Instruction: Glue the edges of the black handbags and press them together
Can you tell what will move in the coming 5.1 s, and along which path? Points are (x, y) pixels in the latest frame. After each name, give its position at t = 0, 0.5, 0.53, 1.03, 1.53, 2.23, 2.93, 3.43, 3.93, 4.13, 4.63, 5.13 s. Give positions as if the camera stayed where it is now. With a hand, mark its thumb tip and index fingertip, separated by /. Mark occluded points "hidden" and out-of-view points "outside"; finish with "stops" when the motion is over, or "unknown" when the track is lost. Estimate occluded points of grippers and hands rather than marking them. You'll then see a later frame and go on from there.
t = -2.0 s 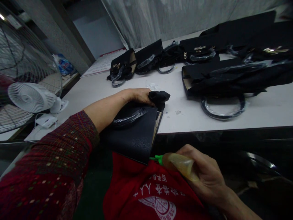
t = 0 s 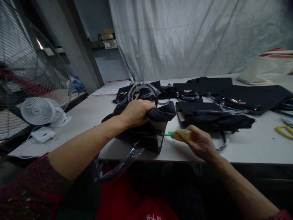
black handbag with wrapped handles: (140, 130) (139, 130) (139, 130) (140, 131) (140, 132) (140, 131) (139, 131) (138, 131) (139, 132) (140, 134) (140, 134) (139, 137)
glue bottle with green nozzle: (182, 136) (183, 129) (183, 129) (188, 131) (185, 135) (182, 140) (182, 142) (182, 137) (183, 141) (184, 142) (184, 140) (183, 145)
left hand: (148, 114)/(154, 113) (150, 112)/(155, 111) (150, 112)/(155, 111) (149, 111)/(155, 111) (149, 112)/(155, 111) (149, 112)/(155, 111) (148, 113)/(154, 113) (147, 115)/(153, 115) (148, 115)/(154, 115) (148, 117)/(153, 117) (146, 119)/(152, 119) (145, 121)/(151, 121)

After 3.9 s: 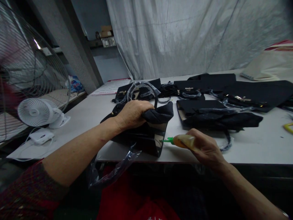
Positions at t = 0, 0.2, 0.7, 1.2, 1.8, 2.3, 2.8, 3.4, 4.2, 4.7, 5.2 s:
black handbag with wrapped handles: (137, 133) (139, 135) (138, 135) (138, 138) (135, 153) (139, 157) (137, 160) (139, 159) stops
glue bottle with green nozzle: (185, 141) (186, 142) (186, 141) (185, 146) (186, 144) (192, 146) (191, 153) (191, 151) (191, 153) (190, 157) (192, 152)
left hand: (148, 115)/(153, 115) (147, 117)/(153, 117) (145, 119)/(152, 118) (144, 122)/(150, 121) (137, 139)/(144, 139) (139, 148)/(145, 146) (137, 150)/(143, 149) (138, 151)/(143, 151) (138, 153)/(144, 152) stops
right hand: (182, 141)/(187, 141) (186, 142)/(189, 142) (187, 143)/(189, 143) (185, 145)/(186, 144) (187, 144)/(188, 145) (191, 144)/(192, 142) (191, 152)/(192, 154) (190, 155)/(192, 155) (190, 157)/(190, 153) (191, 161)/(190, 157) (190, 154)/(192, 154)

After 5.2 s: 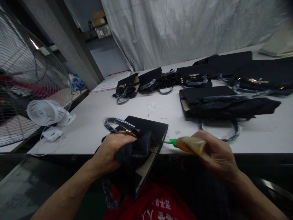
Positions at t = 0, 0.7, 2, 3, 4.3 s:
glue bottle with green nozzle: (191, 145) (193, 144) (189, 160) (188, 155) (191, 149)
right hand: (189, 147)/(192, 147) (193, 144)/(194, 143) (189, 161)/(186, 158) (190, 158)/(187, 155) (190, 151)/(190, 148)

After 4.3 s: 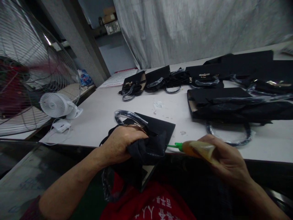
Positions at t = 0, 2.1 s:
glue bottle with green nozzle: (198, 150) (206, 193)
right hand: (196, 151)/(196, 149) (206, 196)/(197, 182)

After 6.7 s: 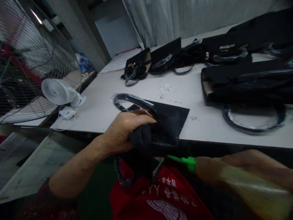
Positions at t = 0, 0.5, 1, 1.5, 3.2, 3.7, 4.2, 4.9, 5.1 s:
black handbag with wrapped handles: (151, 137) (136, 122) (139, 130) (136, 106) (131, 87) (120, 96) (121, 99) (111, 105) (112, 101)
glue bottle with green nozzle: hidden hidden hidden outside (156, 54) (153, 63) (146, 66) (134, 64) (126, 72)
left hand: (149, 131)/(155, 126) (127, 112)/(129, 97) (131, 138)/(134, 135) (97, 136)/(102, 137) (121, 97)/(124, 83) (154, 101)/(141, 77) unknown

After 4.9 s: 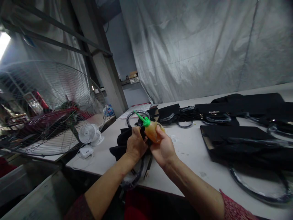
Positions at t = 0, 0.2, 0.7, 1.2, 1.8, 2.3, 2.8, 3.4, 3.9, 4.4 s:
black handbag with wrapped handles: (135, 152) (136, 148) (125, 141) (127, 143) (153, 185) (154, 191) (155, 195) stops
glue bottle with green nozzle: (153, 131) (148, 134) (155, 138) (217, 160) (254, 184) (221, 173) (213, 172) (209, 173) (210, 172) (210, 171)
left hand: (146, 138)/(141, 131) (139, 137)/(138, 130) (127, 129)/(126, 123) (121, 114)/(124, 114) (173, 159)/(171, 159) stops
right hand: (156, 126)/(153, 125) (152, 129)/(150, 128) (159, 131)/(155, 130) (216, 153)/(206, 147) (248, 181)/(249, 177) (219, 173)/(223, 169) (213, 174)/(215, 173) (216, 179)/(211, 177) (210, 175)/(210, 172) (209, 173)/(211, 172)

